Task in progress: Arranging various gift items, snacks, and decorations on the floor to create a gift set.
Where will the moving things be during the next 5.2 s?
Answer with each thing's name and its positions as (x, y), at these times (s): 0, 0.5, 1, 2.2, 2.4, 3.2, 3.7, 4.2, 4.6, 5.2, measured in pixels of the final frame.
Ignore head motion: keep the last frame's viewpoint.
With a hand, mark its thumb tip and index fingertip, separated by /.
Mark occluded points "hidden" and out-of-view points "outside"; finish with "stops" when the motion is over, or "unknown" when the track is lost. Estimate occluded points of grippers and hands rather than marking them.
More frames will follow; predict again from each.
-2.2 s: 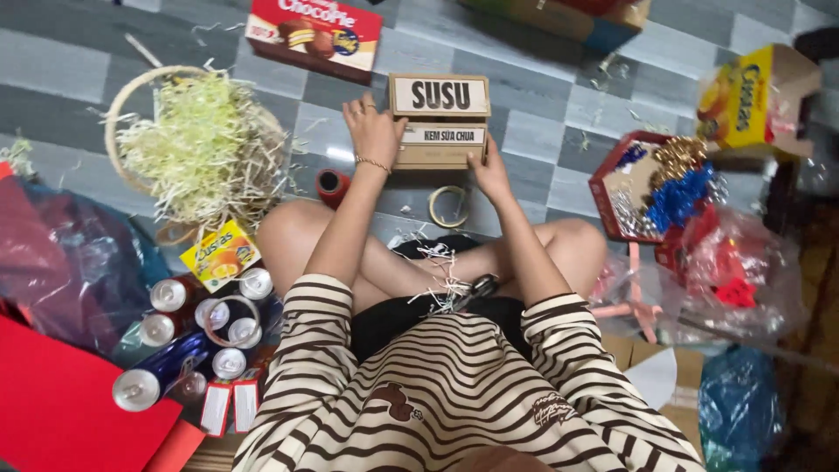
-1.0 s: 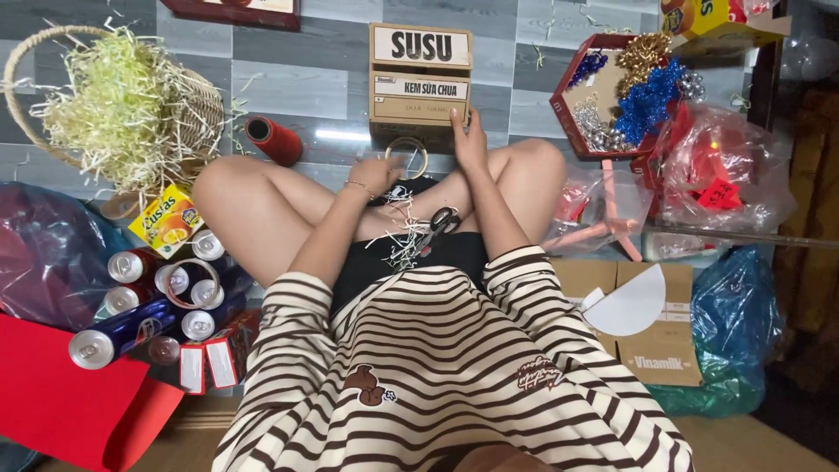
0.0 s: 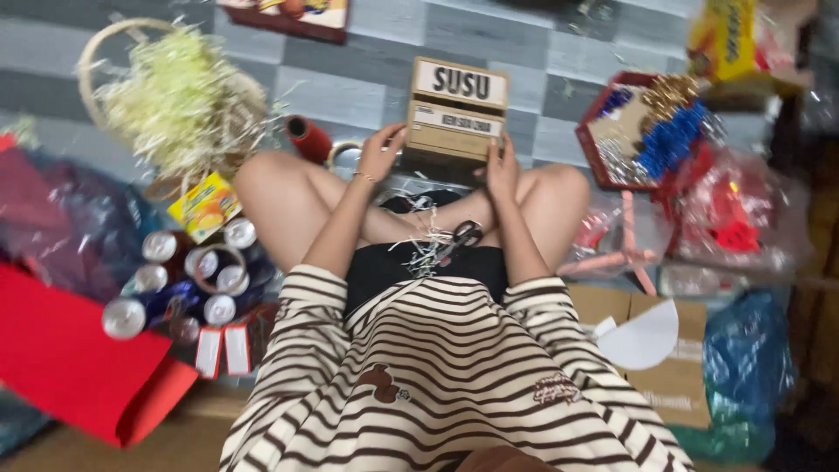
SUSU cardboard box: (456, 115) (445, 129) (444, 119) stops
left hand: (405, 134)/(404, 124) (400, 159)/(389, 135) (444, 169)/(435, 123) (418, 172)/(437, 131) (417, 167)/(437, 138) (421, 165)/(440, 136) (417, 173)/(434, 140) (427, 175)/(447, 142) (440, 176)/(459, 149) (425, 180)/(444, 146)
right hand: (493, 142)/(503, 132) (491, 169)/(512, 151) (486, 203)/(483, 197) (480, 188)/(477, 181) (474, 195)/(474, 186) (474, 196)/(473, 191) (468, 199)/(467, 194) (478, 201)/(477, 194) (486, 206)/(485, 199) (481, 199)/(481, 190)

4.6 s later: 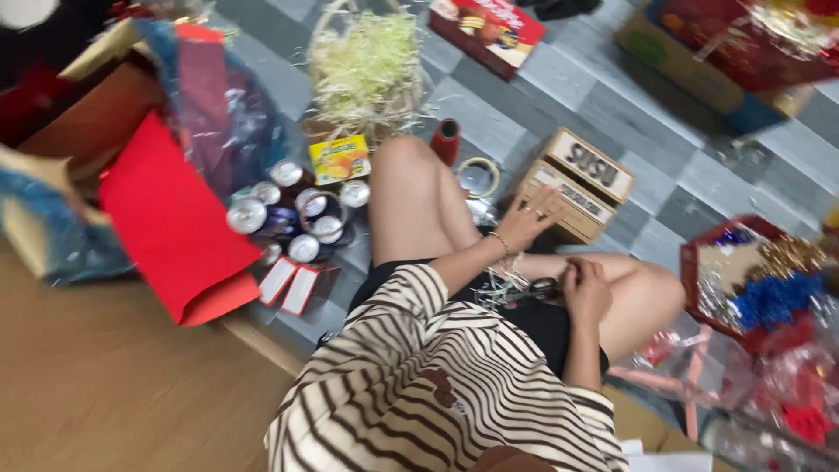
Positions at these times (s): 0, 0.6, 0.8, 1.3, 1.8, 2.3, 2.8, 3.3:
filled gift hamper on a cardboard base: (734, 52) (734, 52) (734, 52) (734, 52) (734, 52) (649, 89) (651, 90) (672, 112)
left hand: (536, 225)/(566, 209) (519, 224)/(552, 202) (510, 224)/(546, 197) (507, 223)/(544, 195) (536, 139)/(555, 117) (545, 75)/(556, 52) (564, 82)/(577, 68) (582, 102)/(595, 93)
right hand: (571, 269)/(571, 262) (570, 260)/(572, 253) (570, 258)/(570, 254) (564, 263)/(564, 258) (618, 252)/(625, 239) (712, 158)/(716, 163) (710, 155)/(709, 154) (733, 182)/(733, 178)

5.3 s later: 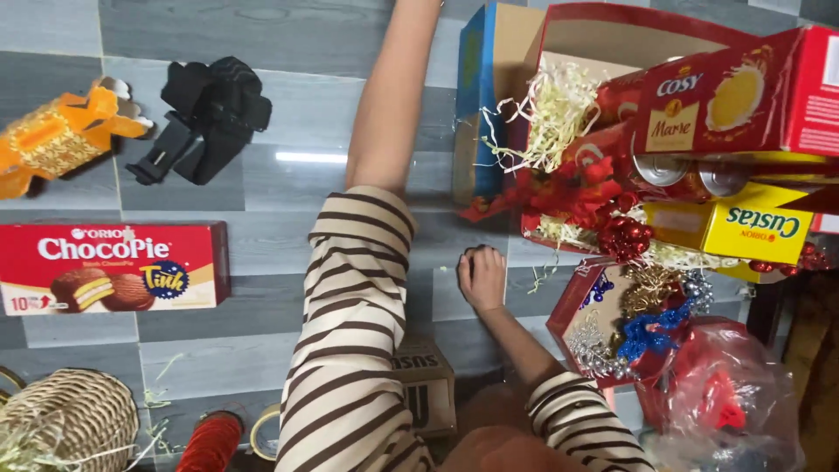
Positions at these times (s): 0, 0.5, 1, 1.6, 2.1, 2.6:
empty red hexagonal tray: hidden (266, 70) (277, 456) (169, 417) (107, 405) outside
empty red hexagonal tray: hidden (382, 97) (416, 395) hidden hidden hidden
right hand: (462, 256)/(467, 259) (467, 262)/(472, 259) (528, 423)/(531, 408) outside outside outside

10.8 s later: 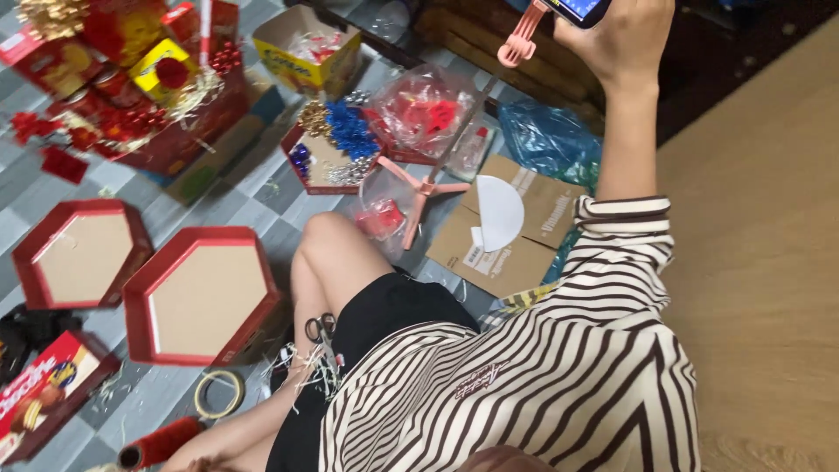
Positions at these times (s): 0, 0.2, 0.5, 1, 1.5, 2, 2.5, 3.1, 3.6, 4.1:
pink tripod phone stand: hidden (484, 126) (510, 138) (486, 102) (361, 32) (298, 87) (291, 103) (296, 107) (299, 110) (303, 109)
smartphone: hidden (618, 31) (624, 58) (702, 66) (650, 93) (531, 116) (523, 132) stops

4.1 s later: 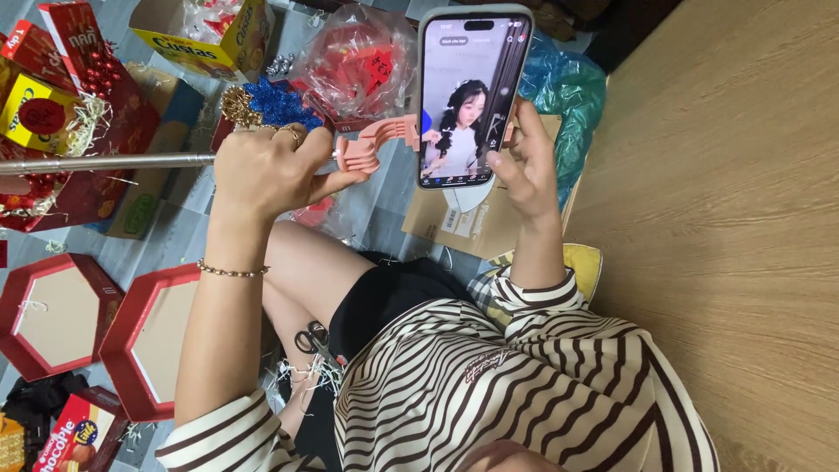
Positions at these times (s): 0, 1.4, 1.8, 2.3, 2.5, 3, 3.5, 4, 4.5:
smartphone: (469, 97) (465, 102) (457, 102) (458, 102) (457, 103) (460, 104) (453, 101) (447, 98) (452, 106)
right hand: (487, 158)/(492, 93) (486, 139)/(485, 99) (467, 147)/(475, 98) (472, 146)/(479, 97) (479, 147)/(480, 99) (486, 154)/(483, 101) (486, 169)/(484, 94) (487, 189)/(481, 91) (479, 133)/(470, 101)

